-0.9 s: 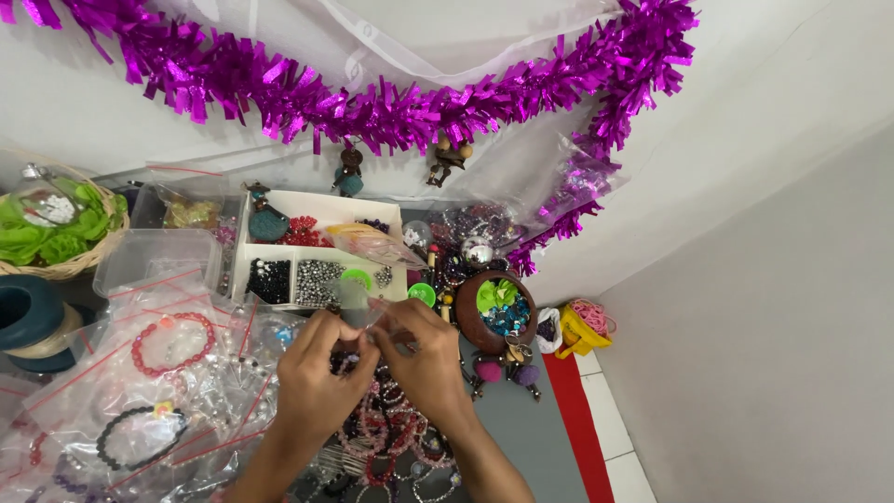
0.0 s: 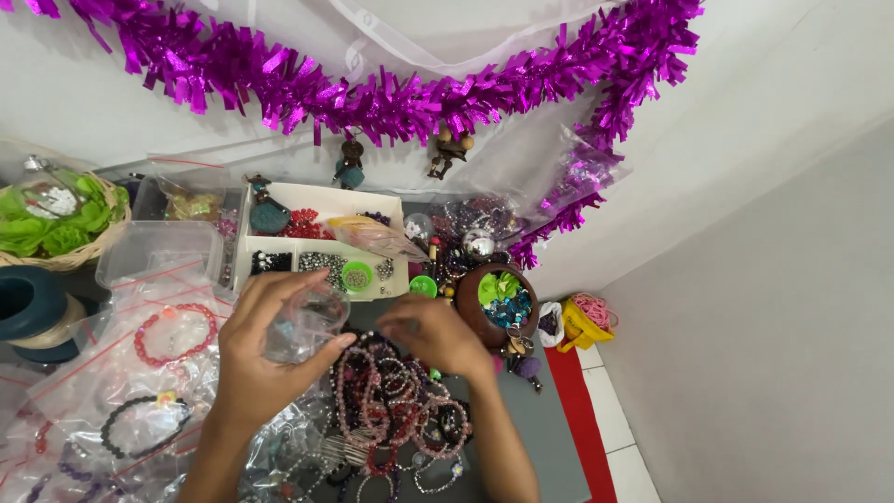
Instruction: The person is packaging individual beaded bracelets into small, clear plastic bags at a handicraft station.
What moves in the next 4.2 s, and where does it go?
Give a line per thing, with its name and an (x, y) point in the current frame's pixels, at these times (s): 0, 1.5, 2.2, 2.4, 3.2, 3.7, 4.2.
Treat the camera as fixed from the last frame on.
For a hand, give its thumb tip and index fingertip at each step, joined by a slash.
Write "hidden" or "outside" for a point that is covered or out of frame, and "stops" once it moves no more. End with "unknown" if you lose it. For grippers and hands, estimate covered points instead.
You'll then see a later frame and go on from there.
small clear plastic zip bag: (307, 320) (303, 312) (297, 313) (291, 306) (298, 310) (317, 312) (336, 317)
pale pink and white beaded bracelet: hidden hidden hidden hidden (420, 343) (413, 302) (398, 307)
dusty pink beaded bracelet bunch: (363, 388) (379, 350) (369, 370) stops
left hand: (348, 342)/(318, 275) (320, 323)/(323, 280) (318, 338)/(310, 267) (299, 336)/(303, 263) (309, 337)/(291, 285) (328, 336)/(313, 285) (338, 333)/(339, 297)
right hand: (388, 328)/(377, 325) (395, 318)/(383, 313) (413, 331)/(405, 326) (439, 363)/(441, 364) (441, 337)/(428, 340) (443, 299)/(433, 280) (432, 299)/(421, 284)

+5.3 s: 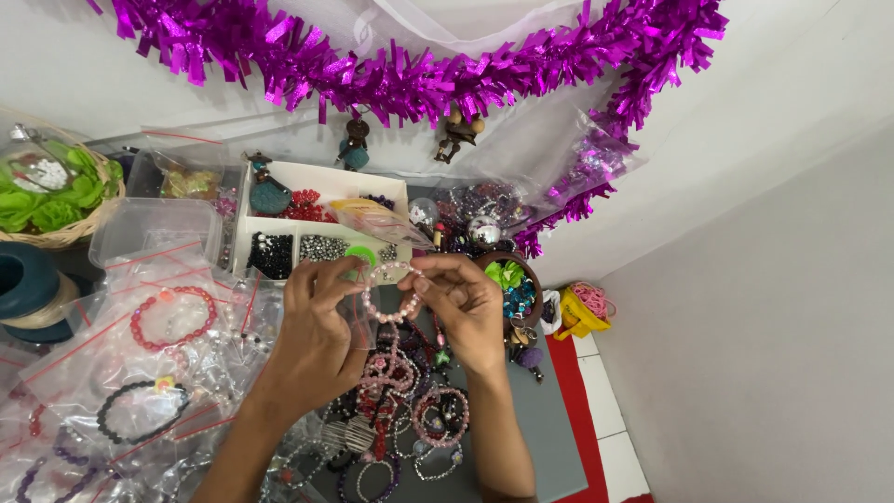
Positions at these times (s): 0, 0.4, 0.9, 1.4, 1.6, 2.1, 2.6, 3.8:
small clear plastic zip bag: (355, 310) (356, 312) (364, 310) (362, 308) (363, 309) (371, 308) (368, 304) (376, 283)
pale pink and white beaded bracelet: (393, 292) (380, 299) (365, 300) (364, 304) (363, 305) (370, 308) (365, 304) (380, 291)
left hand: (349, 316)/(355, 290) (352, 324)/(362, 287) (350, 326)/(361, 285) (346, 328)/(361, 284) (346, 327)/(360, 285) (351, 338)/(385, 293) (347, 324)/(372, 285) (341, 295)/(336, 271)
right hand: (415, 284)/(413, 265) (399, 296)/(404, 272) (396, 291)/(390, 269) (381, 305)/(373, 283) (392, 305)/(386, 274) (382, 301)/(391, 286) (378, 302)/(380, 274) (412, 286)/(423, 270)

